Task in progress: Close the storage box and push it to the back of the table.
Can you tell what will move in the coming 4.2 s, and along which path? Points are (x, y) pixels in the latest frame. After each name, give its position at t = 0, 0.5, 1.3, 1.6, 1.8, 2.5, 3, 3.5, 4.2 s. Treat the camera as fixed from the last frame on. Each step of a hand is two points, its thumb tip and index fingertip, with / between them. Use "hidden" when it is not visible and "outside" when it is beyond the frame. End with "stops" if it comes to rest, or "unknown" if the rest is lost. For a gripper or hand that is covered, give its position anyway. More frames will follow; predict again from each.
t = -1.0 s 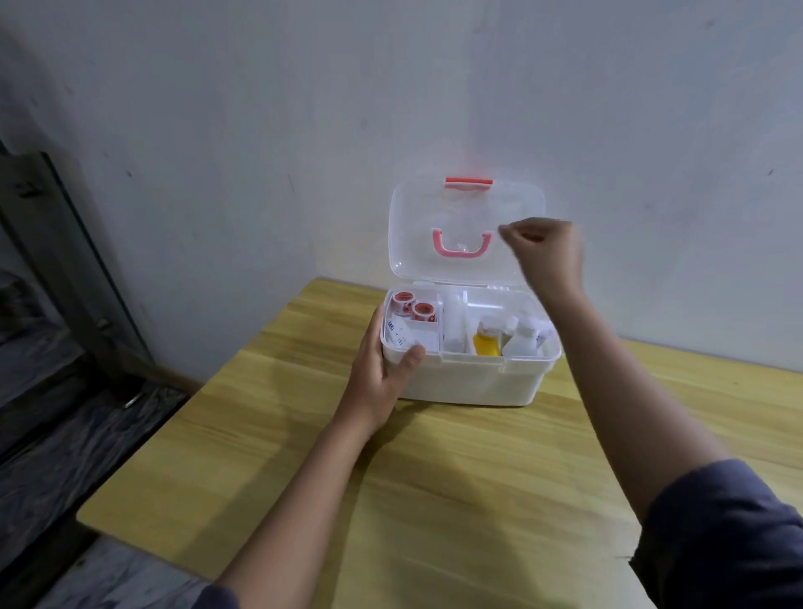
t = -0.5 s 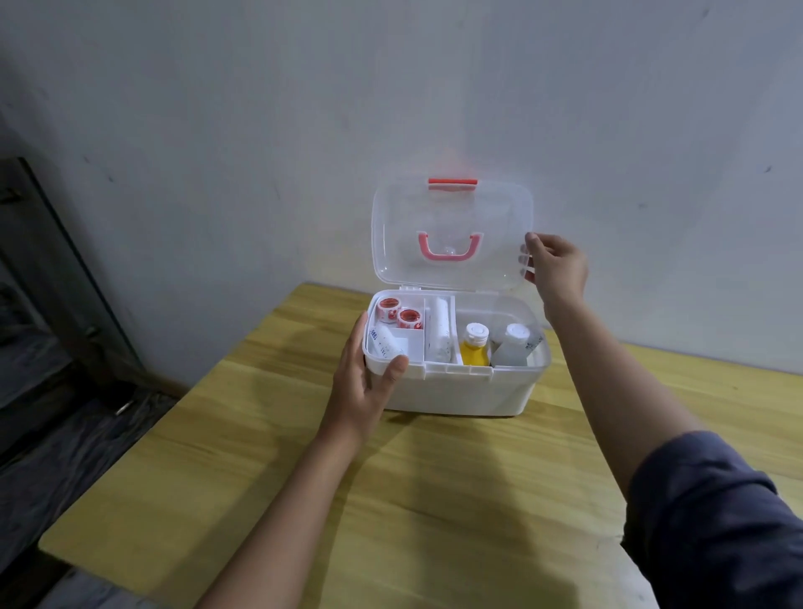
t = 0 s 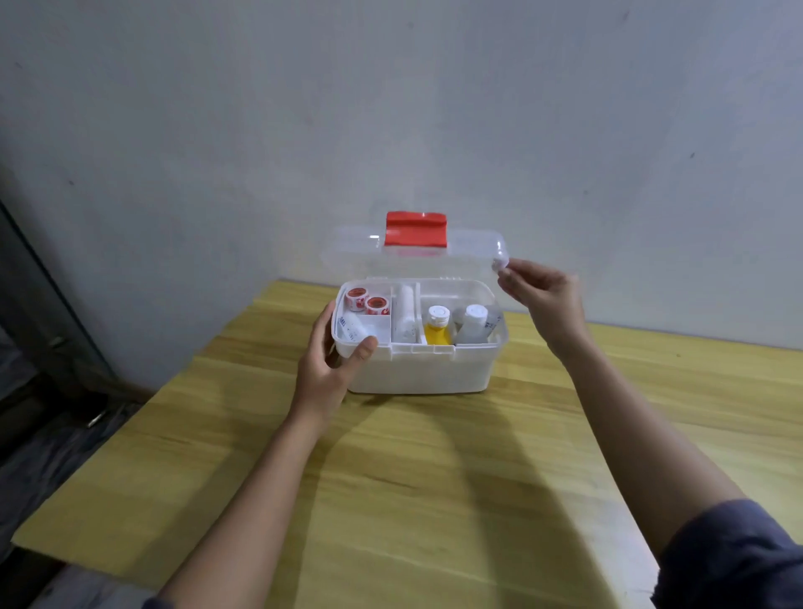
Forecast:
white first aid storage box with clear lid and red latch: (419, 333) (424, 334) (427, 336) (428, 335) (428, 336) (424, 335) (429, 336) (529, 342) (547, 309)
left hand: (376, 341)/(343, 302) (383, 341)/(354, 305) (360, 320)/(366, 301) (361, 319)/(368, 300) (361, 319)/(367, 301) (360, 319)/(363, 303) (365, 317)/(345, 288) (473, 319)/(447, 289) (496, 286)/(470, 264)
right hand: (501, 274)/(495, 261) (511, 310)/(497, 296) (472, 291)/(480, 268) (458, 318)/(464, 292) (461, 321)/(456, 312) (444, 352)/(455, 305) (460, 325)/(491, 284) (569, 339)/(599, 298) (579, 306)/(611, 271)

